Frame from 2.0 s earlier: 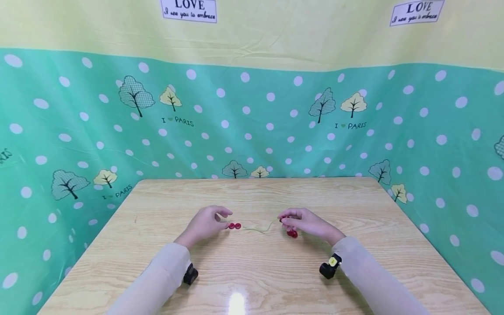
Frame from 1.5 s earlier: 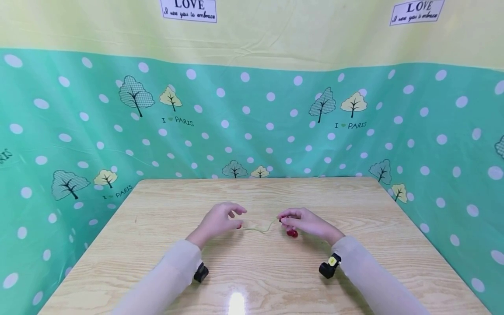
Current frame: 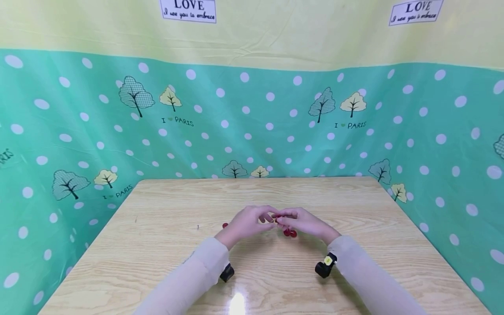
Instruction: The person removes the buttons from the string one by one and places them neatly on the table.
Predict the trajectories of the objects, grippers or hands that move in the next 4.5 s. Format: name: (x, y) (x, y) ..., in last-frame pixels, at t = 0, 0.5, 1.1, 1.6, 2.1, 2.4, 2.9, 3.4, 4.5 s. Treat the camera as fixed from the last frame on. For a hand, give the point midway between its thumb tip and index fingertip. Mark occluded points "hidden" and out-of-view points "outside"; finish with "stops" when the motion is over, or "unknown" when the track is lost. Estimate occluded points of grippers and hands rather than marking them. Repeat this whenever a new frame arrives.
red button: (276, 220) (276, 218) (275, 218) (273, 216) (272, 216) (269, 215) (264, 215) (260, 214) (250, 212)
left hand: (275, 221) (276, 223) (274, 221) (273, 220) (271, 219) (268, 219) (263, 218) (260, 218) (248, 215)

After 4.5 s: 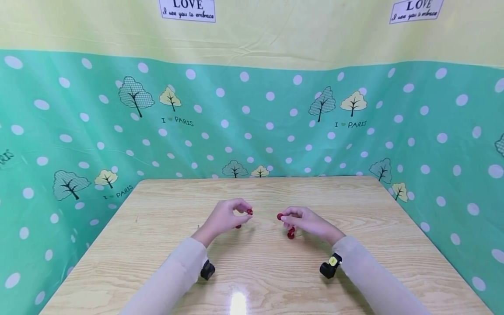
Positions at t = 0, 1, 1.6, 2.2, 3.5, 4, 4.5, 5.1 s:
red button: (250, 212) (240, 213) (234, 213) (231, 214) (221, 221) (219, 223) stops
left hand: (248, 215) (239, 216) (233, 216) (229, 217) (219, 223) (217, 226) stops

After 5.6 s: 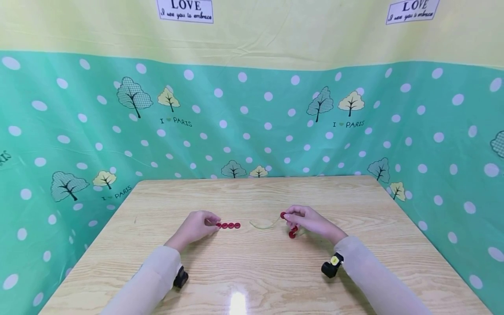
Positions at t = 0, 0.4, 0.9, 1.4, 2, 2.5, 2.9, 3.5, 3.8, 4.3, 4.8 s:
red button: (283, 215) (283, 215) (281, 215) (279, 216) (276, 217) (275, 217) (273, 218) (273, 217) (271, 216) (268, 215) (265, 213)
left hand: (215, 227) (216, 223) (223, 220) (239, 220) (260, 219) (272, 220) (274, 221) (273, 221) (271, 220) (268, 219) (265, 218)

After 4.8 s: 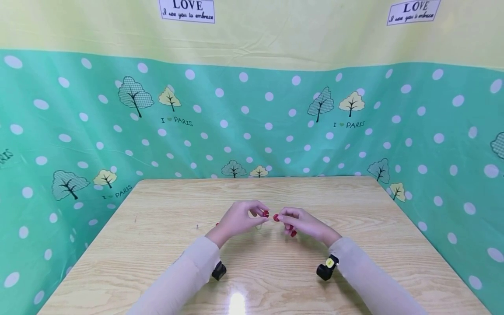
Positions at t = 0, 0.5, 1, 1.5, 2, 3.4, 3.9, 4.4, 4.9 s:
red button: (265, 213) (260, 209) (254, 206) (251, 204) (246, 204) (231, 205) (226, 206) (223, 206) (220, 207)
left hand: (265, 217) (260, 213) (253, 209) (250, 208) (246, 207) (230, 208) (226, 209) (222, 210) (219, 210)

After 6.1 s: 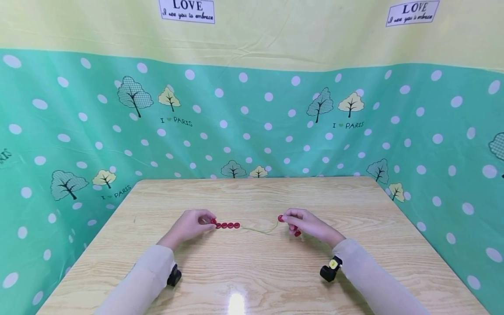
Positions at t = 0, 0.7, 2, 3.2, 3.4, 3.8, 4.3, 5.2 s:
green string with red buttons: (293, 227) (293, 228) (292, 228) (289, 229) (290, 229) (290, 229) (289, 230) (278, 227)
red button: (280, 218) (280, 218) (279, 219) (276, 219) (276, 219) (275, 219) (274, 216) (264, 211)
left hand: (211, 225) (210, 228) (217, 220) (271, 221) (273, 221) (276, 222) (274, 220) (264, 214)

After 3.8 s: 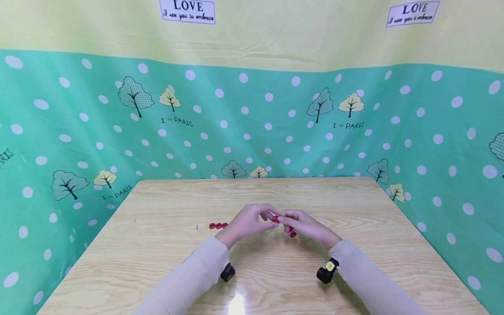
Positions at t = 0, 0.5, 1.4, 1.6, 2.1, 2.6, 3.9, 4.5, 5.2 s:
green string with red buttons: (290, 229) (290, 230) (278, 227) (279, 227) (279, 226) (280, 226) stops
red button: (276, 219) (275, 216) (265, 211) (263, 211) (261, 211) (255, 212) (242, 212) (233, 210) (222, 210)
left hand: (276, 222) (275, 220) (264, 214) (263, 214) (261, 215) (255, 216) (241, 216) (231, 213) (220, 213)

